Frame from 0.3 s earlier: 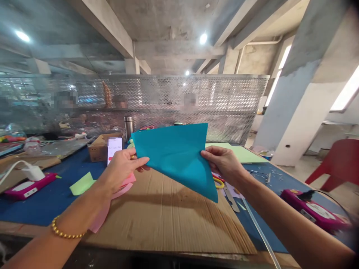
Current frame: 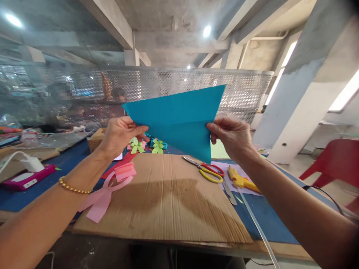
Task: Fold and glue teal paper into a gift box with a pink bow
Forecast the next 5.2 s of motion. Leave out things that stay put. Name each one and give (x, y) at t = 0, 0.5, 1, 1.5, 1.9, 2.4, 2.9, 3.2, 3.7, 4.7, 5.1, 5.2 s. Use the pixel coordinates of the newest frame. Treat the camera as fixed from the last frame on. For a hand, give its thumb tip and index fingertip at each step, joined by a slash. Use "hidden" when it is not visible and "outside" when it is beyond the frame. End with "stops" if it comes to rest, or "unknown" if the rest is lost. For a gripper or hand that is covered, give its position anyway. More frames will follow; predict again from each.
teal paper sheet: (179, 121) (167, 212) (169, 206) (168, 191) stops
left hand: (150, 128)/(145, 130) (136, 199)/(142, 202) (128, 203)/(141, 203) (140, 187)/(127, 197) (141, 186)/(129, 192) (141, 186)/(140, 188) (141, 187)/(139, 188) (140, 186)/(140, 187) (141, 187)/(142, 181) (148, 193)/(150, 188) stops
right hand: (207, 125)/(211, 127) (192, 203)/(189, 207) (197, 222)/(192, 224) (185, 203)/(198, 213) (184, 200)/(198, 210) (183, 197)/(196, 206) (183, 198)/(195, 203) stops

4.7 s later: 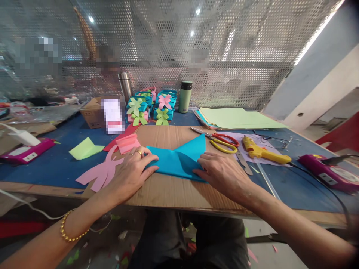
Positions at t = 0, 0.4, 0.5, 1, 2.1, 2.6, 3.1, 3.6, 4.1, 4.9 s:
left hand: (156, 165)/(158, 160) (157, 166)/(159, 161) (157, 165)/(159, 162) (155, 166)/(166, 166) (159, 172)/(186, 175) (160, 172)/(186, 174) (130, 164)/(150, 153) (141, 184)/(161, 172) (152, 186)/(150, 166) (168, 205)/(156, 169)
right hand: (195, 171)/(205, 173) (195, 171)/(204, 173) (195, 170)/(205, 173) (195, 170)/(205, 173) (207, 184)/(195, 177) (204, 194)/(193, 188) (197, 191)/(187, 185) (196, 191)/(188, 186) (197, 190)/(188, 185) (199, 189)/(187, 184)

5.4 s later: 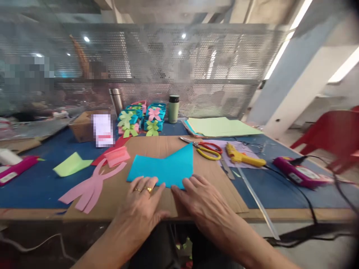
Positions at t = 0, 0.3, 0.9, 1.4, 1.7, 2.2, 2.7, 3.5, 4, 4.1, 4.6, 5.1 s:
flat metal knife: (227, 168) (227, 168) (227, 168) (223, 165) (224, 164) (222, 164) (219, 163) (231, 174) (235, 143) (217, 153) (196, 141) (201, 147)
red and yellow scissors: (205, 149) (205, 149) (205, 149) (205, 149) (205, 149) (205, 149) (205, 149) (205, 149) (205, 149) (213, 160) (194, 147) (191, 144)
left hand: (170, 209)/(164, 184) (158, 207)/(159, 186) (157, 213)/(158, 185) (162, 210)/(159, 186) (163, 210)/(160, 185) (167, 205)/(159, 186) (170, 190)/(168, 175) (170, 189)/(172, 177) stops
right hand: (182, 201)/(175, 196) (185, 202)/(178, 198) (237, 170)/(239, 176) (229, 170)/(229, 169) (223, 168)/(227, 164) (225, 166)/(227, 165) (218, 166)/(224, 163) (239, 181)/(242, 184) (252, 157)/(252, 156) (222, 164)/(228, 161) (198, 150)/(201, 147) (208, 147)/(207, 153)

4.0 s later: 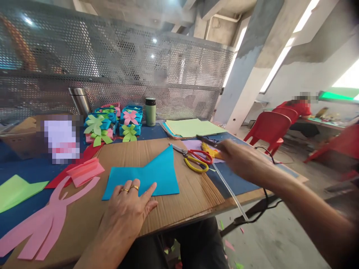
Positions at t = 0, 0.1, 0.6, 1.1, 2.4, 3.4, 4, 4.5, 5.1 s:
teal paper sheet: (147, 176) (147, 177) (147, 175) (146, 174) (151, 171) stops
flat metal knife: (209, 142) (194, 152) (175, 142) (180, 148) (183, 177) (181, 179) (181, 182) (174, 185) (170, 187)
red and yellow scissors: (194, 158) (192, 160) (173, 148) stops
left hand: (152, 197)/(155, 183) (152, 196)/(155, 183) (154, 196)/(156, 182) (154, 197)/(155, 182) (152, 186)/(155, 174) (139, 179)/(157, 171) (139, 179)/(157, 172) (143, 177)/(157, 172) (147, 180)/(157, 172)
right hand: (222, 153)/(222, 152) (200, 162)/(204, 158) (178, 151)/(180, 148) (187, 148)/(186, 153) (187, 174)/(178, 175) (184, 177)/(175, 178) (185, 180)/(176, 181) (179, 182)/(177, 182) (176, 184)/(176, 186)

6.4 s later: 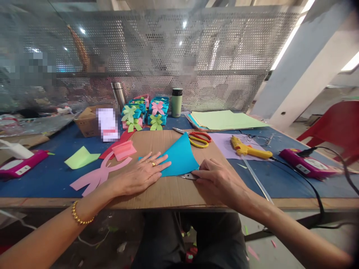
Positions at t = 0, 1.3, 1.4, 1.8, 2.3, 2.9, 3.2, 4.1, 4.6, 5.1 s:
flat metal knife: (188, 176) (183, 179) (183, 178) (183, 180) (181, 180) (180, 180) (177, 179) (174, 179) (170, 179) (169, 180)
left hand: (161, 175)/(172, 165) (163, 175)/(173, 166) (163, 175)/(173, 165) (163, 175)/(173, 166) (163, 174)/(173, 165) (154, 170)/(162, 169) (151, 170)/(160, 170) (150, 170)/(160, 170) stops
right hand: (198, 177)/(193, 181) (192, 178)/(183, 178) (192, 178)/(182, 178) (192, 179)/(184, 180) (191, 180)/(182, 181) (189, 180)/(183, 182) (187, 178)/(180, 179) (183, 179)/(174, 179) (178, 178)/(170, 180) (178, 179)/(170, 180)

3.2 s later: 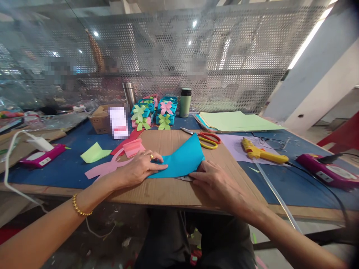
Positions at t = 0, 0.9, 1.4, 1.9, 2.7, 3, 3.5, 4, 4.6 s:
flat metal knife: (185, 179) (182, 179) (178, 178) (177, 179) (172, 179) (173, 180) (172, 180) (170, 179) (169, 179)
right hand: (196, 179)/(189, 179) (191, 180)/(183, 179) (186, 178)/(178, 179) (186, 179)/(178, 179) (182, 182)/(175, 181) (183, 183)/(176, 183) (183, 180)/(175, 180) (179, 179)/(172, 180) (179, 182)/(171, 181)

